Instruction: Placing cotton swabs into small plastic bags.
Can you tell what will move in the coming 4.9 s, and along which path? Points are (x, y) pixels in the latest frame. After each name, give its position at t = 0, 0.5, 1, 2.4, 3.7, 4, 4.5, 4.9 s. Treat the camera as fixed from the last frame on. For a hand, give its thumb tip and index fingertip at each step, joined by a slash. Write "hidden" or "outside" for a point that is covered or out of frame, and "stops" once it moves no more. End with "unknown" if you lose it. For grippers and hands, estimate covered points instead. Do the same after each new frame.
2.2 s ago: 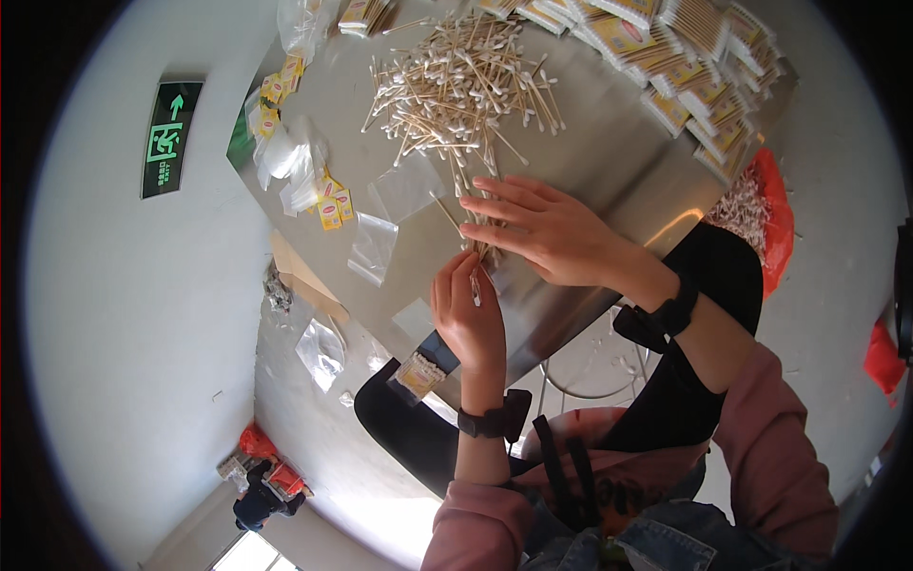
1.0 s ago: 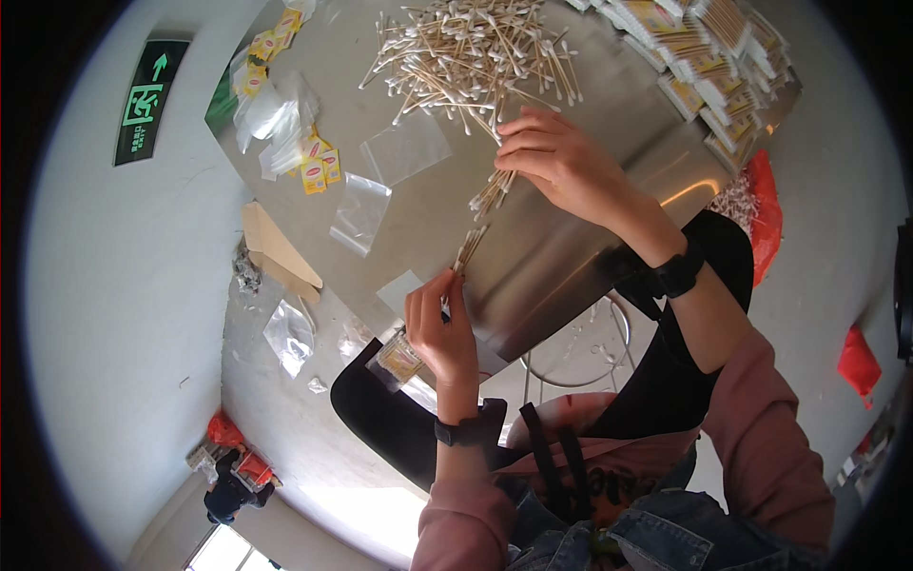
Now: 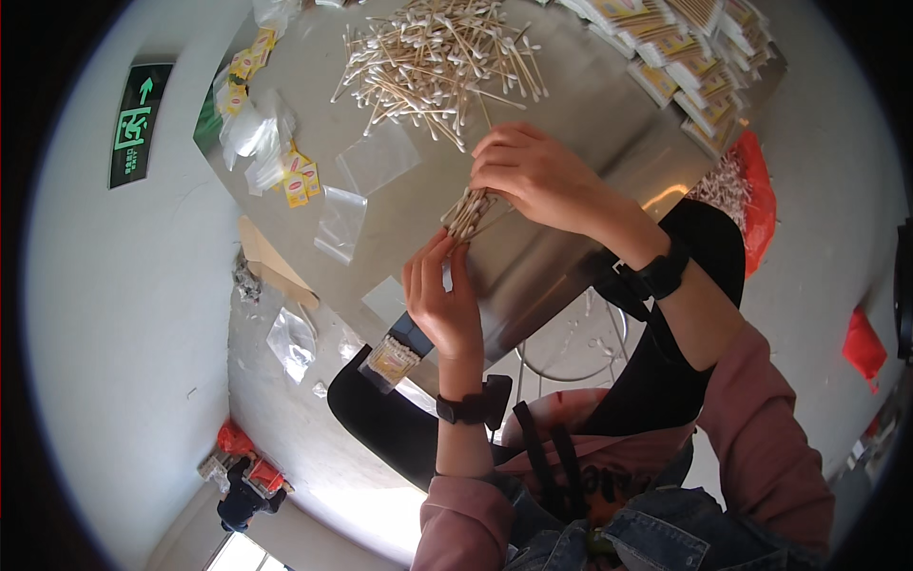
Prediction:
bunch of wooden cotton swabs: (466, 214) (467, 249) (462, 231) (493, 238) (484, 259) (484, 259) (485, 234) (484, 242)
single wooden cotton swab: hidden hidden (527, 127) (549, 144) (526, 145) stops
single wooden cotton swab: hidden hidden hidden (502, 204) (482, 196) hidden hidden hidden
left hand: (458, 248)/(450, 239) (453, 279)/(450, 274) (510, 246)/(433, 223) (529, 248)/(456, 225) (497, 299)/(432, 286) (526, 293)/(447, 273) (541, 253)/(445, 227) unknown
right hand: (499, 189)/(480, 187) (506, 146)/(498, 144) (517, 193)/(497, 181) (538, 171)/(536, 174) (518, 191)/(507, 187) (486, 219)/(473, 223) (520, 187)/(501, 180) (480, 205)/(460, 197)

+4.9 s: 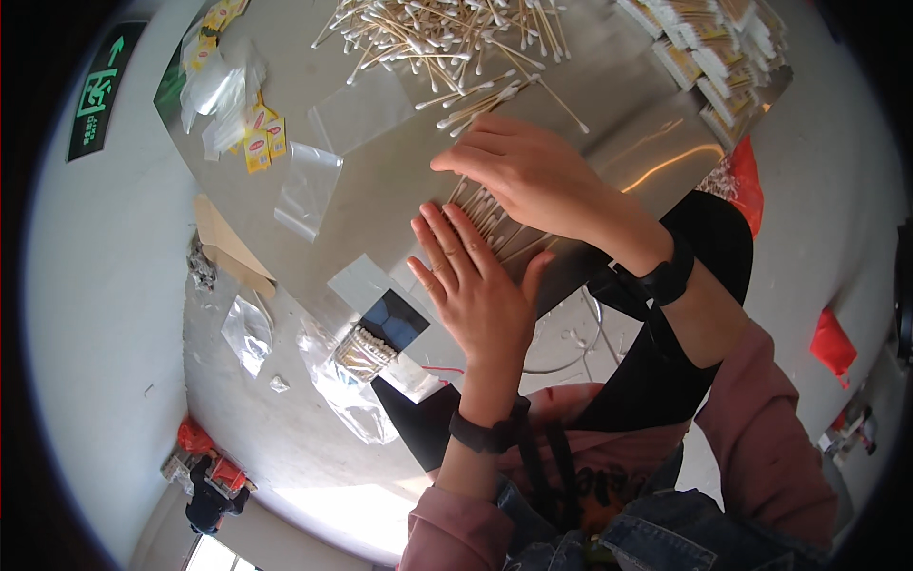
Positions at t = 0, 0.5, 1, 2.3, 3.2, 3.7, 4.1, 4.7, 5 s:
right hand: (478, 173)/(458, 162) (774, 190)/(772, 176) (536, 165)/(519, 146) (519, 182)/(504, 171) (568, 119)/(547, 111) (551, 139)/(531, 130) (530, 175)/(510, 159) (747, 198)/(746, 179) (795, 190)/(794, 169)

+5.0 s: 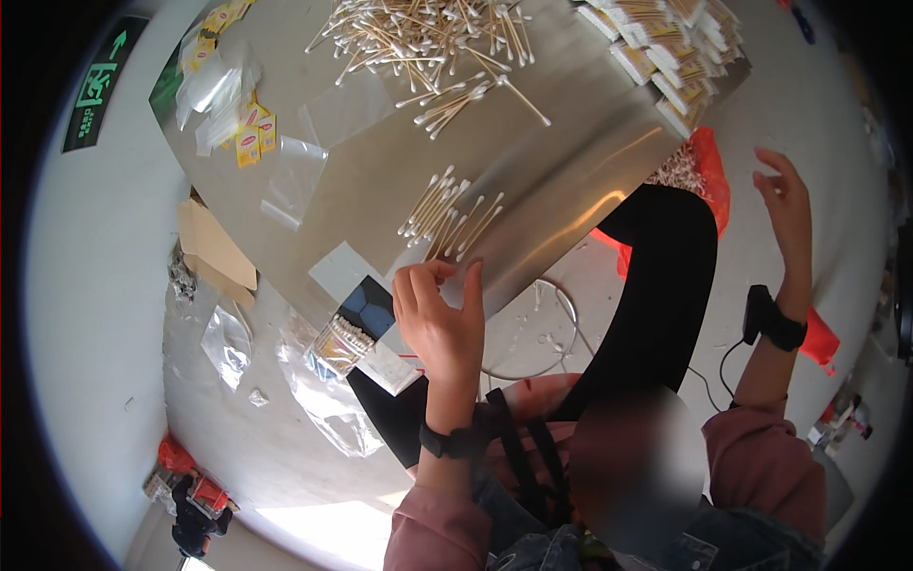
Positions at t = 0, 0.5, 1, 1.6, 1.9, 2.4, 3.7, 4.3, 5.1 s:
single wooden cotton swab: hidden hidden hidden hidden hidden hidden (517, 118) (457, 168) hidden
left hand: (473, 266)/(447, 276) (367, 269)/(342, 241) (399, 241)/(355, 209) unknown
right hand: (753, 171)/(751, 152) (478, 138)/(452, 117) (464, 163)/(440, 131) (476, 190)/(455, 169) (477, 199)/(457, 172) (489, 201)/(466, 177) (521, 134)/(509, 135) (467, 200)/(461, 192) (730, 159)/(725, 137)

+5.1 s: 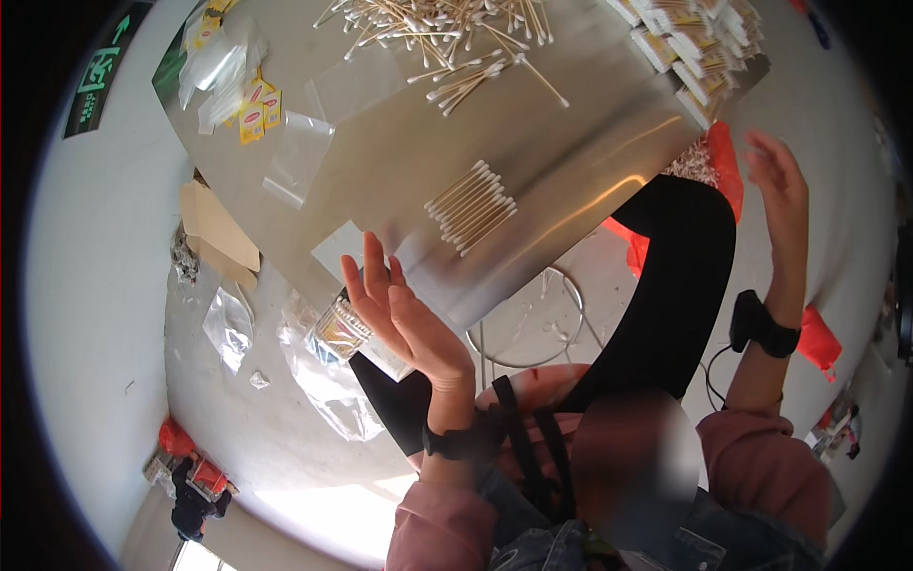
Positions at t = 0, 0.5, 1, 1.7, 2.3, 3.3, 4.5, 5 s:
left hand: (387, 282)/(344, 251) (392, 245)/(363, 208) (531, 238)/(434, 190) (539, 234)/(436, 187) (536, 232)/(435, 186) unknown
right hand: (750, 153)/(745, 131) (493, 155)/(465, 121) (542, 151)/(527, 163) (526, 183)/(527, 197) (521, 171)/(514, 186) (512, 161)/(500, 172) (526, 125)/(521, 126) (480, 164)/(452, 153)

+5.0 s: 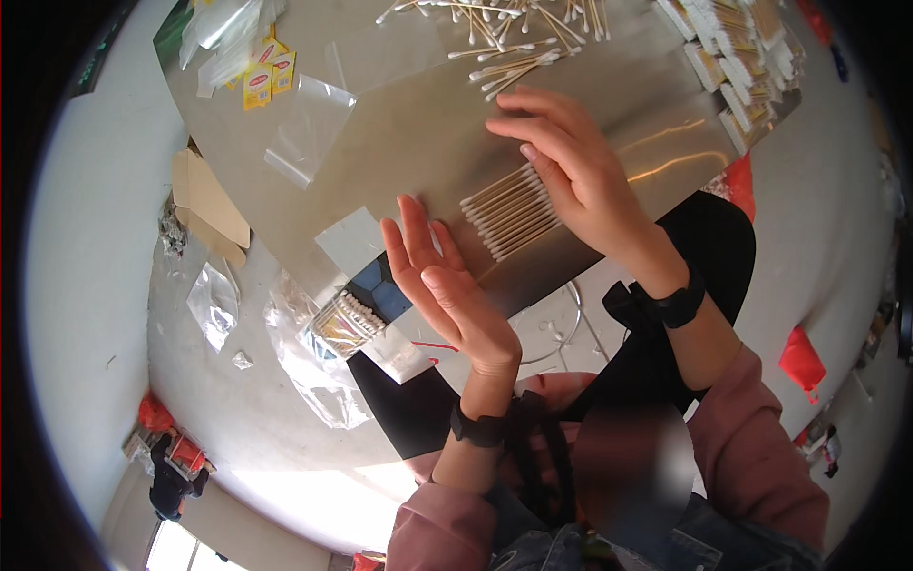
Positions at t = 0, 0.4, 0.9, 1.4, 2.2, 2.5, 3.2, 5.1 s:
single wooden cotton swab: hidden hidden hidden hidden hidden hidden (516, 109) (489, 181)
left hand: (424, 265)/(389, 216) (456, 234)/(442, 228) (538, 293)/(533, 287) (438, 248)/(424, 195) (492, 109)/(477, 99) (491, 115)/(483, 106) (490, 127)/(476, 118) (409, 208)/(392, 170)
right hand: (522, 158)/(498, 142) (516, 191)/(515, 183) (513, 199)/(523, 198) (649, 157)/(656, 154) (600, 65)/(593, 49) (570, 92)/(564, 67) (599, 74)/(599, 69) (568, 111)/(566, 105)

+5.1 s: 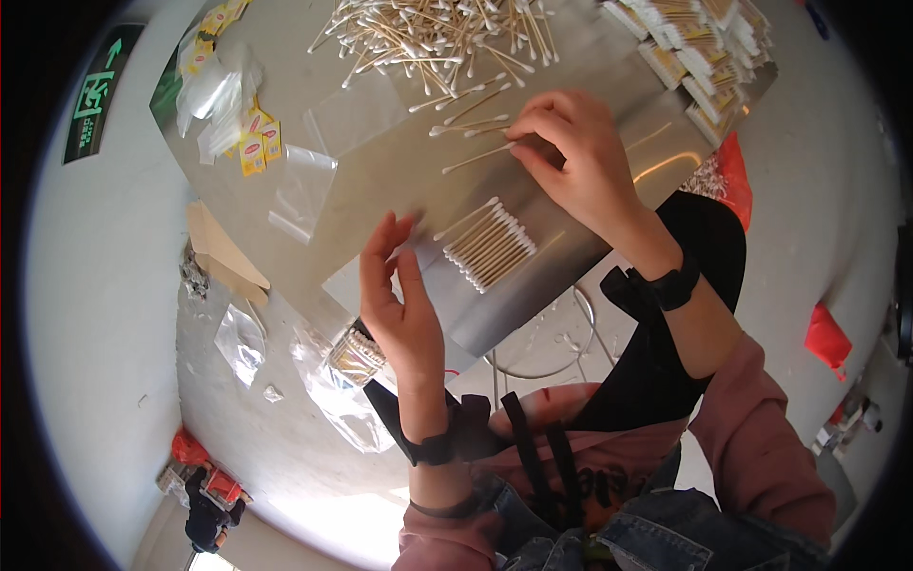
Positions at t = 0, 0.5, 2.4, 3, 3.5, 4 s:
bunch of wooden cotton swabs: (489, 247) (485, 265) (436, 263) stops
left hand: (396, 253)/(377, 220) (397, 295)/(359, 262) (484, 314)/(470, 286) (478, 323)/(471, 299) (414, 331)/(417, 320) (370, 338)/(351, 296)
right hand: (529, 140)/(524, 135) (452, 218)/(425, 175) (752, 216)/(752, 209) (549, 108)/(547, 102) (491, 291)/(489, 287) (412, 223)/(397, 198)

